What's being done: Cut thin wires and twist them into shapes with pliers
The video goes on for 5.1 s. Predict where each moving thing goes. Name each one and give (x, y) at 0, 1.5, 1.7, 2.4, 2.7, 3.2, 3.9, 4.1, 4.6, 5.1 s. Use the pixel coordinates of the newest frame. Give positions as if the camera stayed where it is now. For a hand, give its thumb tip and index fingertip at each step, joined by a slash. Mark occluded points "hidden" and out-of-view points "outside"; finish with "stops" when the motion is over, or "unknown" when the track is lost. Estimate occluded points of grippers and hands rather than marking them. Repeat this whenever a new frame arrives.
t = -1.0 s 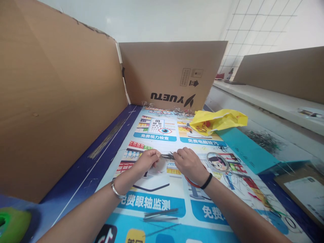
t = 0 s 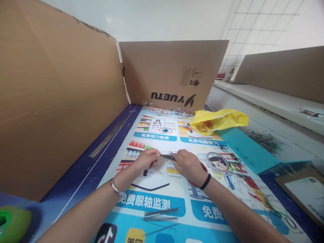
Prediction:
yellow-and-black needle-nose pliers: (173, 158) (176, 159) (176, 159) (176, 161) (176, 160) (175, 161) (179, 153) (176, 154) (173, 159) (174, 158)
left hand: (161, 156)/(158, 159) (163, 155)/(160, 159) (163, 155)/(160, 159) (163, 160)/(160, 164) (163, 161)/(160, 164) (163, 160)/(160, 164) (161, 151)/(159, 156) (160, 149)/(158, 152) (162, 153)/(160, 154) (160, 151)/(160, 156)
right hand: (175, 160)/(175, 161) (175, 161)/(174, 163) (174, 161)/(174, 163) (174, 164)/(172, 164) (176, 163)/(174, 163) (176, 163)/(175, 166) (176, 154)/(179, 157) (168, 160)/(175, 157) (164, 166)/(170, 161) (164, 166)/(170, 160)

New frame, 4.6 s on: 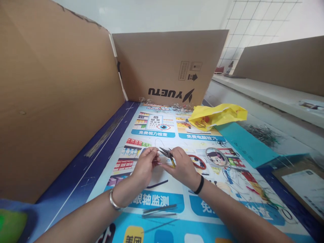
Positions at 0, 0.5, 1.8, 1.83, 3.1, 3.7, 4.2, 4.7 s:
left hand: (159, 150)/(158, 152) (158, 149)/(157, 153) (160, 152)/(158, 155) (160, 152)/(158, 155) (158, 151)/(156, 155) (158, 154)/(158, 154) (162, 151)/(160, 156) (164, 153)/(162, 160)
right hand: (161, 164)/(168, 158) (162, 163)/(168, 157) (174, 158)/(175, 158) (173, 158)/(175, 158) (171, 161)/(175, 163) (170, 160)/(175, 163) (170, 161)/(175, 164) (167, 161)/(173, 165)

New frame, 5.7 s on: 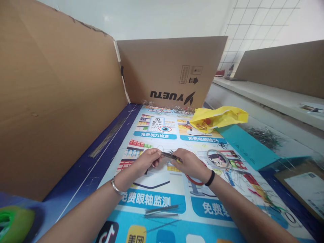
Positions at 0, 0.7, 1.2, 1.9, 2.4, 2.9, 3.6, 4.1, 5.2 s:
yellow-and-black needle-nose pliers: (174, 157) (174, 158) (173, 158) (173, 164) (173, 159) (174, 157) (173, 159) (178, 164) (156, 152)
thin bent wire shape: (161, 159) (161, 157) (161, 157) (161, 163) (161, 159) (159, 160) (161, 156) (142, 141) (124, 135)
left hand: (163, 153)/(161, 158) (163, 151)/(160, 159) (162, 153)/(160, 158) (161, 162)/(161, 165) (163, 155)/(161, 159) (163, 153)/(161, 158) (162, 154)/(160, 157) (145, 140)/(147, 142) (128, 134)/(129, 134)
right hand: (173, 161)/(175, 162) (172, 162)/(174, 162) (172, 162)/(175, 162) (172, 168)/(171, 167) (171, 163)/(174, 166) (171, 162)/(175, 166) (171, 162)/(175, 165) (179, 168)/(181, 166) (153, 154)/(158, 155)

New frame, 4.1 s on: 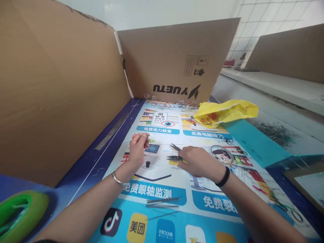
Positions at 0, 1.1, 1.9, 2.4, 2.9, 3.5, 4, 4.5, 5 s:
yellow-and-black needle-nose pliers: (180, 159) (158, 147) (152, 149) (157, 147) (153, 146) (151, 146) (154, 149) (176, 151) (177, 149)
thin bent wire shape: (143, 136) (126, 129) (133, 134) (134, 133) (133, 134) (134, 134) (133, 131) (148, 138) (160, 147)
left hand: (147, 135)/(149, 136) (130, 129)/(131, 129) (133, 131)/(134, 131) (134, 131)/(135, 131) (133, 131)/(134, 131) (134, 131)/(135, 131) (133, 128)/(134, 129) (148, 136)/(149, 137) (157, 143)/(158, 147)
right hand: (181, 163)/(183, 161) (155, 149)/(160, 150) (151, 152)/(155, 151) (154, 150)/(159, 150) (150, 149)/(156, 148) (148, 150)/(154, 150) (151, 152)/(155, 154) (175, 153)/(176, 155) (176, 151)/(176, 150)

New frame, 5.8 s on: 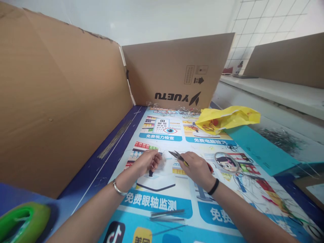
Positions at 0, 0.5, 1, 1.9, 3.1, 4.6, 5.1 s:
left hand: (159, 150)/(161, 159) (162, 154)/(162, 162) (161, 155)/(160, 162) (163, 156)/(163, 160) (163, 156)/(162, 161) (161, 153)/(159, 159) (161, 154)/(159, 159)

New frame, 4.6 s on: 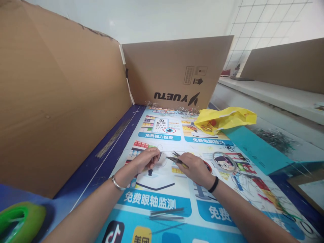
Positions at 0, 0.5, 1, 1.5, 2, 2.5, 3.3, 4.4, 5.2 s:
left hand: (161, 152)/(158, 158) (161, 153)/(159, 158) (162, 154)/(161, 159) (161, 153)/(159, 158) (161, 153)/(159, 159) (160, 152)/(158, 158) (161, 149)/(162, 156) (167, 153)/(166, 157) (167, 154)/(164, 159)

